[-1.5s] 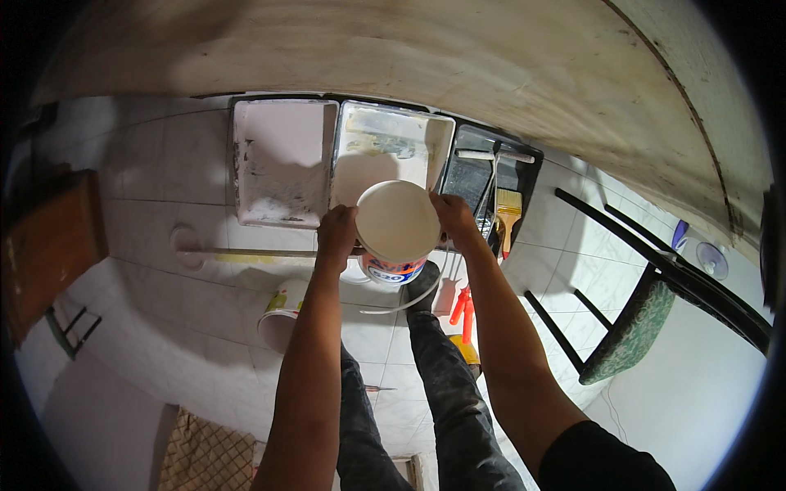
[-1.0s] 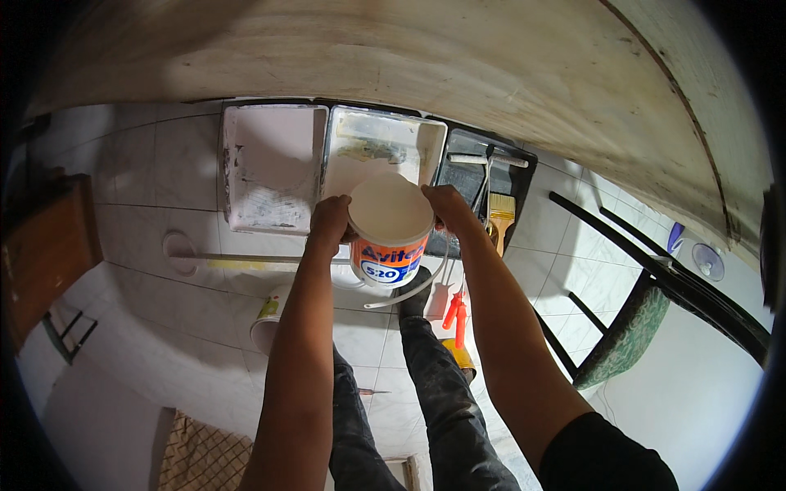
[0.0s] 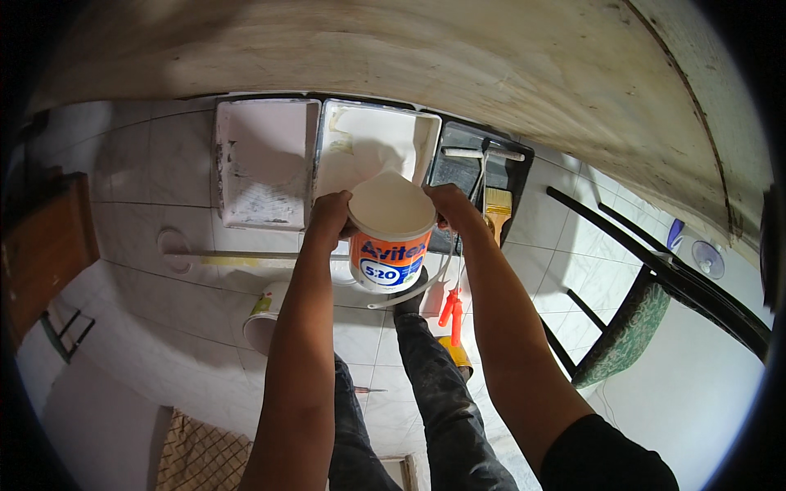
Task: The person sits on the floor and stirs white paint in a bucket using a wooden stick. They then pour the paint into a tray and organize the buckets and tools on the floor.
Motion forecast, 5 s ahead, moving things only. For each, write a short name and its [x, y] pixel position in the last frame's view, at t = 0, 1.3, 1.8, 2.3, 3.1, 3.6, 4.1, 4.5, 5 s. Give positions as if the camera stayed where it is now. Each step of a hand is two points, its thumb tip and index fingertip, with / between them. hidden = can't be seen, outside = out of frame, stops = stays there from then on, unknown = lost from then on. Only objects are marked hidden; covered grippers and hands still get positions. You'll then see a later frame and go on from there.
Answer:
orange-labelled white paint bucket: [389, 232] [406, 238] [453, 248] [408, 288] [385, 437] [377, 356] [366, 339] stops
left hand: [349, 192]/[357, 200] [355, 224]/[352, 235] [417, 289]/[408, 282] [389, 346]/[375, 332] [371, 443]/[354, 434] [352, 349]/[342, 354] [345, 337]/[331, 334] [326, 362]/[314, 359] [290, 358]/[287, 342]
right hand: [424, 187]/[430, 210] [458, 214]/[458, 229] [550, 244]/[537, 251] [532, 292]/[514, 284] [472, 426]/[460, 429] [417, 343]/[412, 350] [396, 336]/[400, 342] [394, 351]/[396, 347] [400, 345]/[400, 316]

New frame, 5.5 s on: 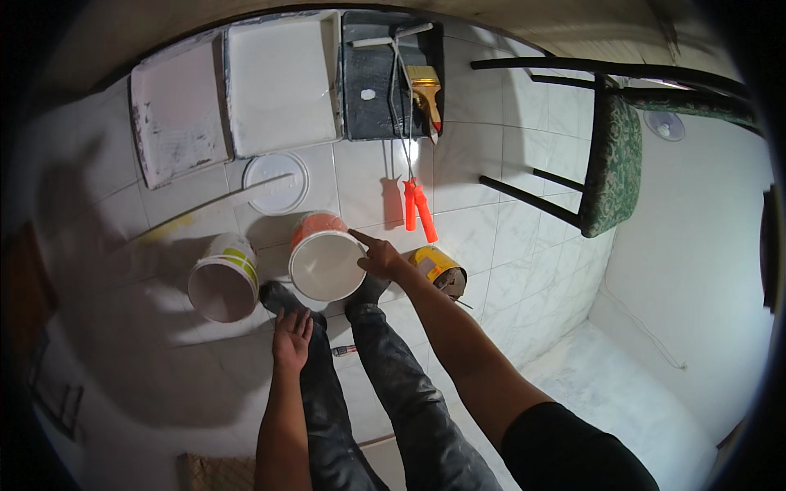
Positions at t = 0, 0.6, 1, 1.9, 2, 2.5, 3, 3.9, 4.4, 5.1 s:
orange-labelled white paint bucket: [327, 258] [411, 288] [518, 160] [488, 101] stops
yellow-green-labelled pink paint bucket: [224, 280] [224, 280] [224, 280] [224, 280] [224, 280] [226, 282] [222, 284] [397, 298] [506, 178] [487, 171]
left hand: [287, 317]/[282, 307] [292, 353]/[281, 341] [322, 287]/[311, 271] [359, 314]/[348, 305] [355, 324]/[344, 317] [342, 343]/[339, 334] [312, 360]/[311, 350] [305, 364]/[300, 352] [331, 356]/[325, 346] [401, 360]/[394, 350]
right hand: [364, 263]/[353, 230] [442, 320]/[434, 297] [522, 206]/[515, 194] [482, 154]/[489, 159] [438, 180]/[445, 170] [250, 270]/[250, 238] [241, 300]/[248, 274] [414, 354]/[414, 349] [507, 187]/[504, 194] [422, 213]/[442, 195]

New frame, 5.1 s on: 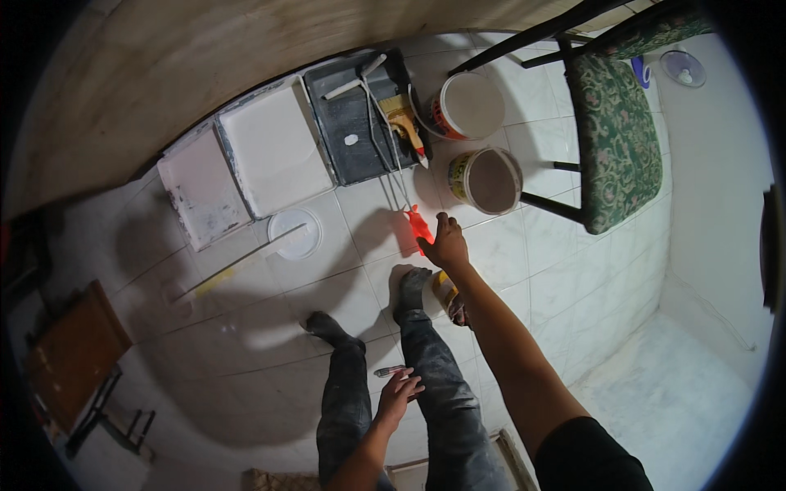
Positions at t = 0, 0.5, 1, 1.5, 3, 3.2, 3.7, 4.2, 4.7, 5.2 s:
paint roller with orange handle: [394, 172] [391, 170] [365, 184] [373, 204] [382, 217] [376, 197] [387, 217] [368, 184] [387, 223] [372, 190]
left hand: [415, 380]/[413, 370] [394, 359]/[400, 354] [384, 352]/[393, 348] [385, 353]/[395, 349] [407, 232]/[393, 231] [395, 211]/[382, 206] [421, 231]/[397, 238] [383, 193]/[368, 189] [411, 245]/[393, 245] [398, 202]/[377, 204]
right hand: [423, 239]/[441, 216] [411, 238]/[418, 228] [374, 244]/[379, 261] [399, 282]/[407, 300] [426, 322]/[425, 316] [406, 289]/[409, 288] [431, 323]/[446, 326] [384, 272]/[399, 274] [416, 328]/[432, 337] [407, 300]/[421, 309]

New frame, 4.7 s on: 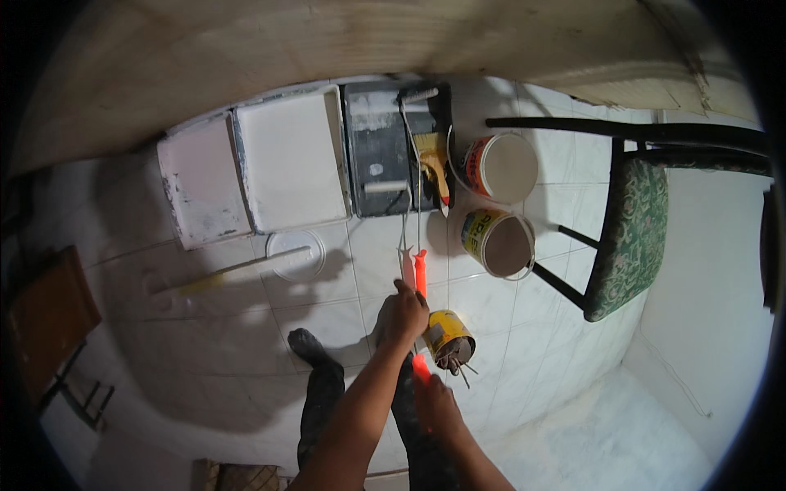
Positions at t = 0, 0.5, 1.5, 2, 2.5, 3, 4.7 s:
paint roller with orange handle: [403, 273] [397, 241] [346, 302] [328, 263] [319, 293] [322, 256] [308, 291]
left hand: [418, 293]/[399, 289] [417, 253]/[395, 249] [337, 374]/[343, 375] [332, 417]/[343, 418] [331, 431]/[342, 431] [337, 430]/[346, 430] [331, 425]/[346, 425]
right hand: [414, 379]/[425, 387] [416, 360]/[424, 366] [378, 416]/[393, 418] [346, 342]/[350, 333] [344, 389]/[362, 389] [342, 329]/[352, 315] [345, 381]/[352, 371]

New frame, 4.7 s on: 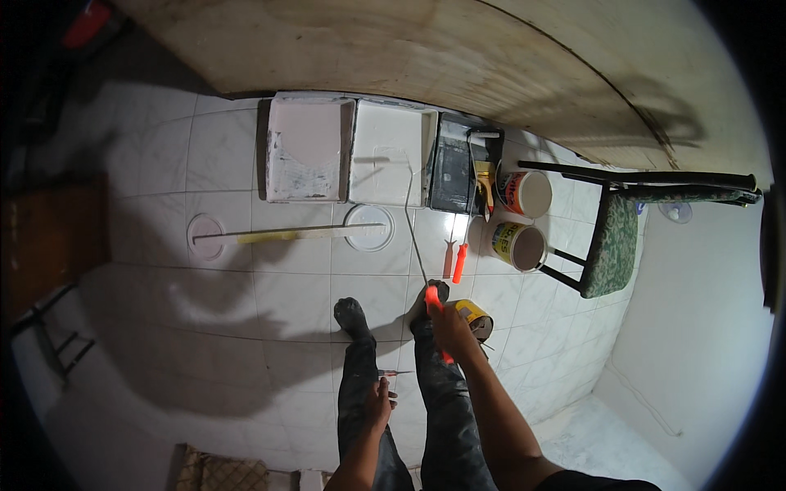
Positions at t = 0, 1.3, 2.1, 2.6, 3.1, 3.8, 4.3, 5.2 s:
paint roller with orange handle: [414, 243] [403, 218] [436, 215] [425, 226] [420, 242] [408, 247] [417, 235] [417, 235]
second paint roller with orange handle: [473, 204] [473, 204] [473, 204] [473, 204] [473, 204] [473, 204] [473, 204] [483, 219]
left hand: [382, 379]/[388, 385] [381, 378]/[388, 384] [384, 378]/[390, 385] [386, 378]/[391, 386] [388, 377]/[391, 385] [397, 374]/[397, 377] [401, 374]/[399, 379] [418, 371]/[410, 373]
right hand: [431, 315]/[433, 311] [409, 281]/[411, 280] [438, 274]/[440, 267] [416, 281]/[419, 282] [408, 308]/[418, 312] [396, 316]/[408, 308] [435, 278]/[450, 273] [466, 286]/[472, 290]

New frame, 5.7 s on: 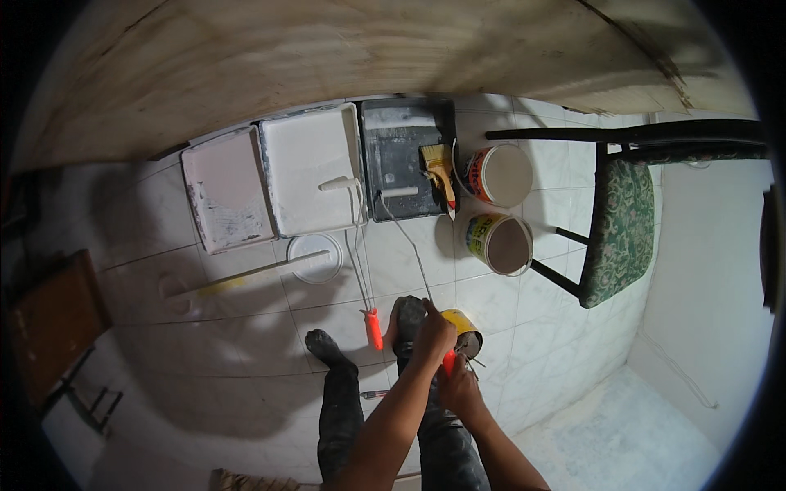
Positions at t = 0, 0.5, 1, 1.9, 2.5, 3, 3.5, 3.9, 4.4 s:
second paint roller with orange handle: [420, 270] [421, 218] [444, 276] [441, 220] [420, 223] [414, 260] [445, 248] [251, 327] [229, 328]
left hand: [446, 318]/[421, 301] [436, 241]/[416, 227] [457, 324]/[454, 318] [432, 235]/[445, 250] [416, 234]/[429, 250] [411, 269]/[422, 285] [415, 280]/[416, 287] [314, 399]/[323, 398] [259, 451]/[265, 449]
right hand: [441, 371]/[456, 356] [435, 295]/[450, 288] [459, 380]/[450, 379] [458, 299]/[448, 324] [437, 291]/[429, 312] [430, 325]/[425, 350] [448, 327]/[443, 344] [348, 395]/[355, 402] [284, 385]/[300, 386]

